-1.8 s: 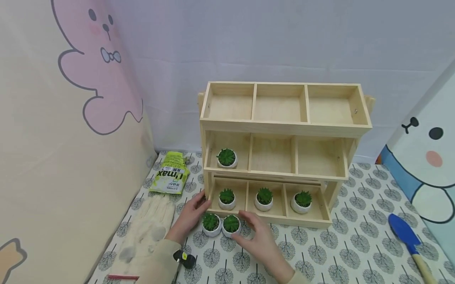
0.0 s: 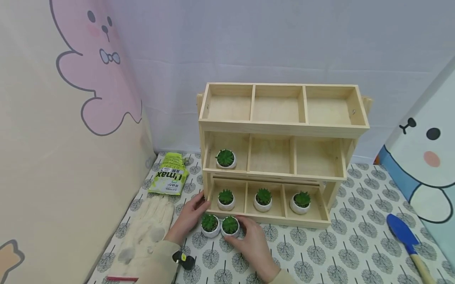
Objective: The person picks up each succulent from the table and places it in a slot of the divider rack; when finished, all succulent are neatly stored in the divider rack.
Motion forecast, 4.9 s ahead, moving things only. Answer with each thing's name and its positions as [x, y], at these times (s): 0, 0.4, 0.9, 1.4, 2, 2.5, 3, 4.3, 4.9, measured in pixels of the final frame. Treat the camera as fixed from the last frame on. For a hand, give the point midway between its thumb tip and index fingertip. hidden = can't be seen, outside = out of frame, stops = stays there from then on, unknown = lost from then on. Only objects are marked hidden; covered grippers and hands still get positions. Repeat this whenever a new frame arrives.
green succulent in white pot: [230, 226] [232, 228] [234, 227] [239, 222] [252, 205] [264, 183] [271, 158] stops
right hand: [228, 228] [229, 228] [230, 228] [237, 223] [250, 207] [264, 186] [270, 161] stops

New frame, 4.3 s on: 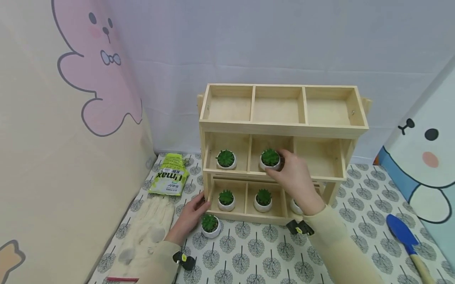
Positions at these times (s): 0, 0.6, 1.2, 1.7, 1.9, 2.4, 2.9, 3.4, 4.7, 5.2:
right hand: [271, 162] [272, 163] [277, 164] [279, 173] [277, 179] [253, 199] [230, 219] [216, 226] [205, 227] [206, 228]

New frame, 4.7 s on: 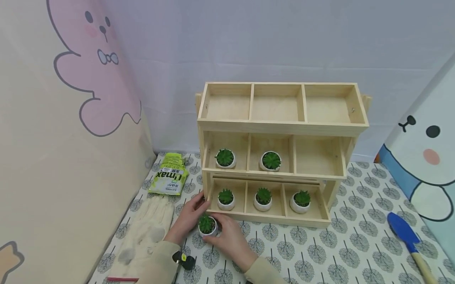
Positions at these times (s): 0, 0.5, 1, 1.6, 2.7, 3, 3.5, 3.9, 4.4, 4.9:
green succulent in white pot: [208, 226] [208, 227] [213, 229] [233, 222] [288, 203] [302, 194] [322, 172] [327, 160] [320, 159] [318, 160]
right hand: [205, 226] [206, 228] [211, 228] [230, 222] [287, 204] [301, 195] [321, 173] [326, 160] [320, 160] [317, 161]

